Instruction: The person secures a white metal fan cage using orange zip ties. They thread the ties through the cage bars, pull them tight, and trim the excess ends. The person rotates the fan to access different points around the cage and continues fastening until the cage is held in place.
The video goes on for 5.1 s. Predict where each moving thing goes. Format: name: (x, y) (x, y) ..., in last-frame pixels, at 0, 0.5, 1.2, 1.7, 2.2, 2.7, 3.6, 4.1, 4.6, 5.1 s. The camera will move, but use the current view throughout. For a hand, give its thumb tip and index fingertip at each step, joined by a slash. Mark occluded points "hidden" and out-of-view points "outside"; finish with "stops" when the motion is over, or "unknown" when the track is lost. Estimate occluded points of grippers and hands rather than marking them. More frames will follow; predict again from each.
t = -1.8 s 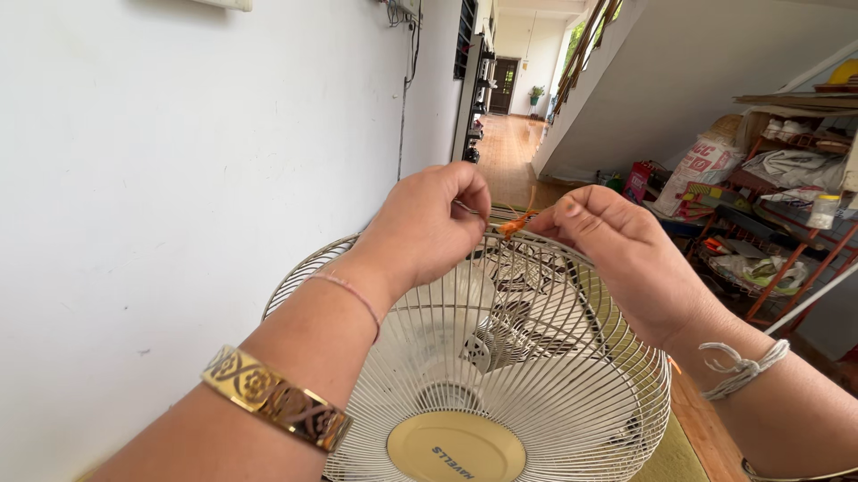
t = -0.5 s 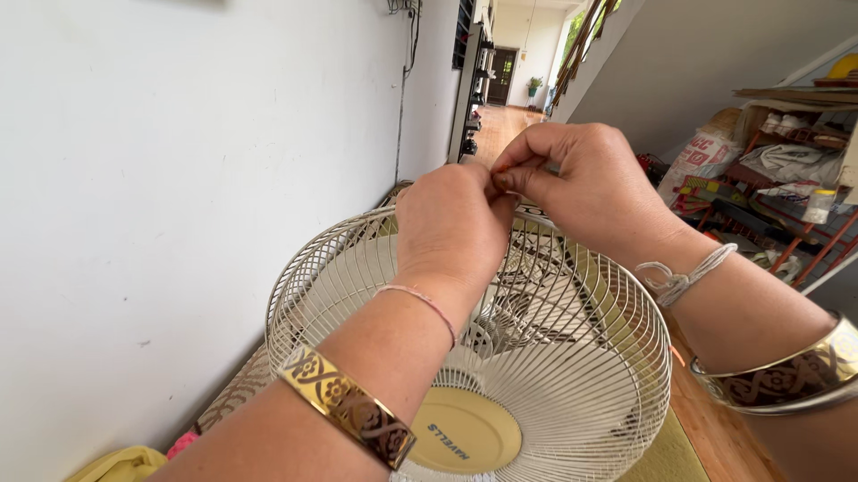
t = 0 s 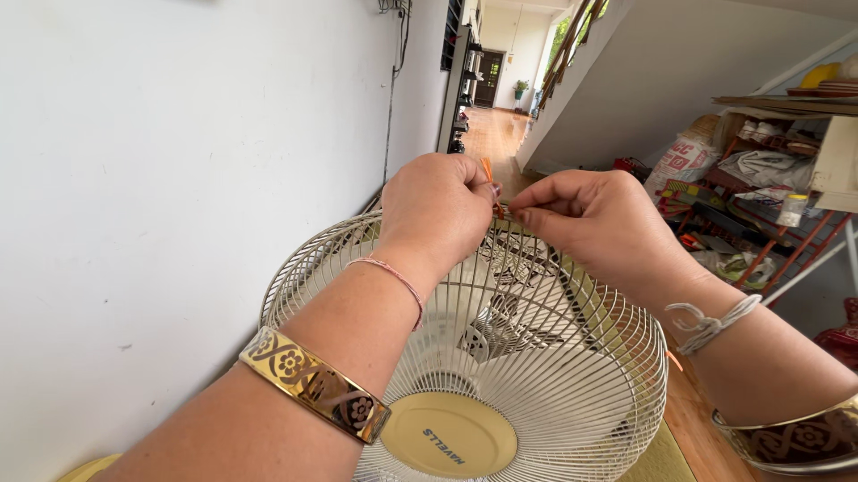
white wire front fan grille with yellow badge: (463, 368) (459, 367) (511, 372) (516, 362) (503, 365) (502, 377) (507, 375) (507, 375) (504, 367) (505, 368)
orange tie: (493, 190) (493, 184) (488, 172) (494, 173) (504, 205) (511, 207) (504, 213) stops
left hand: (492, 186)/(484, 200) (489, 175)/(484, 188) (491, 216)/(479, 208) (486, 206)/(475, 197) (459, 218)/(462, 209) (448, 225)/(464, 219) (450, 224)/(466, 227) (448, 221)/(460, 222) stops
right hand: (523, 217)/(518, 210) (514, 217)/(514, 201) (505, 197)/(509, 206) (510, 194)/(511, 184) (512, 186)/(510, 194) (523, 216)/(511, 212) (523, 200)/(509, 199) (527, 208)/(515, 205) (524, 210)/(509, 211) (535, 206)/(508, 206)

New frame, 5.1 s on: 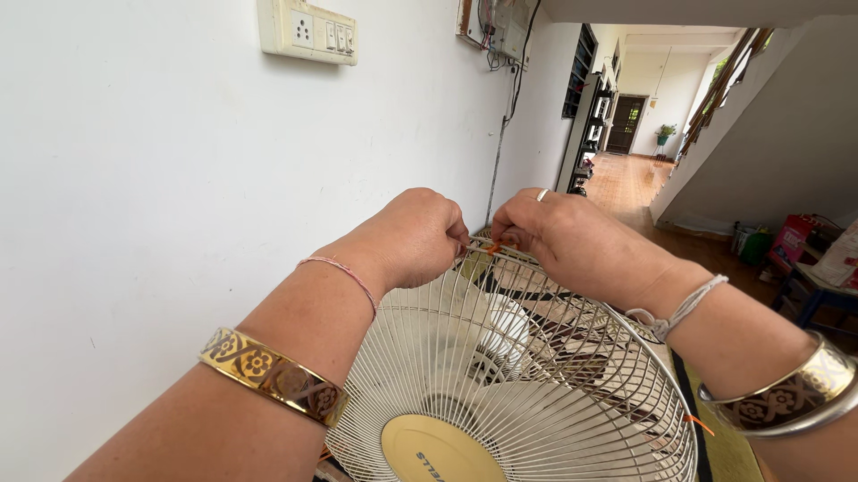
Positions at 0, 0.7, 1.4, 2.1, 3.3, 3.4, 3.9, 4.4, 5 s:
white wire front fan grille with yellow badge: (480, 386) (482, 386) (483, 390) (458, 405) (470, 410) (468, 404) (466, 373) (487, 377) (526, 406)
orange tie: (493, 248) (506, 240) (473, 279) (481, 284) outside hidden hidden hidden hidden
table fan with rear cage and lavender base: (495, 351) (495, 351) (495, 351) (495, 351) (495, 351) (495, 351) (480, 341) (495, 345) (488, 345)
left hand: (444, 245)/(459, 252) (450, 244)/(459, 253) (449, 262)/(453, 264) (443, 269)/(452, 276) (512, 323)/(455, 298) (516, 323)/(455, 292) (488, 235)/(434, 247) (516, 239)/(450, 239) (374, 211)/(351, 215)
right hand: (522, 240)/(501, 238) (516, 222)/(510, 236) (505, 270)/(512, 257) (490, 275)/(471, 268) outside (690, 442)/(680, 445) (633, 350)/(626, 363) (634, 297)/(618, 310) (648, 316)/(649, 328)

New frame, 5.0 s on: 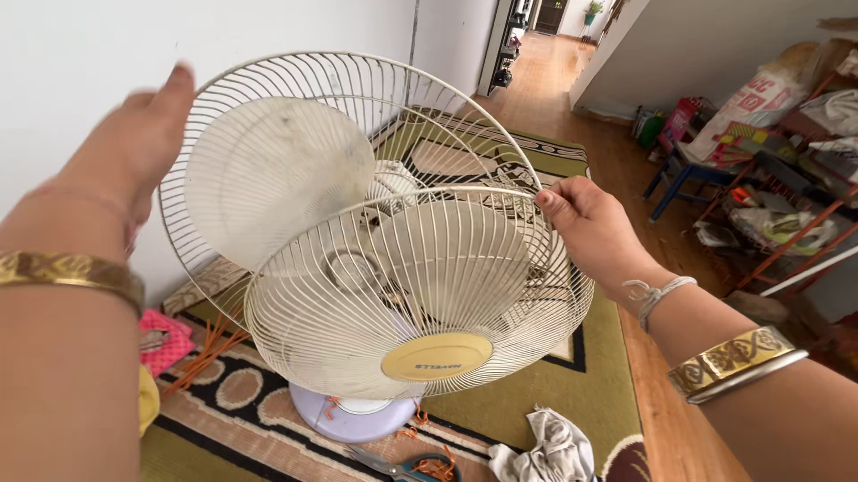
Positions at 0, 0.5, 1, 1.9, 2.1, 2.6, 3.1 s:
white wire front fan grille with yellow badge: (422, 295) (416, 281) (443, 288) (472, 290) (509, 273) (545, 264) (509, 256)
table fan with rear cage and lavender base: (355, 234) (347, 218) (389, 209) (407, 248) (432, 249) (462, 261) (396, 237)
left hand: (203, 69)/(184, 80) (189, 125)/(129, 124) (279, 206)/(194, 221) (451, 226)/(345, 224) (488, 211)/(384, 228) (517, 224)/(448, 253) (482, 248)/(419, 259)
right hand: (543, 195)/(544, 207) (528, 171)/(531, 178) (489, 166)/(499, 172) (486, 131)/(463, 117) (496, 126)/(468, 116) (499, 135)/(477, 129) (454, 105)/(444, 114)

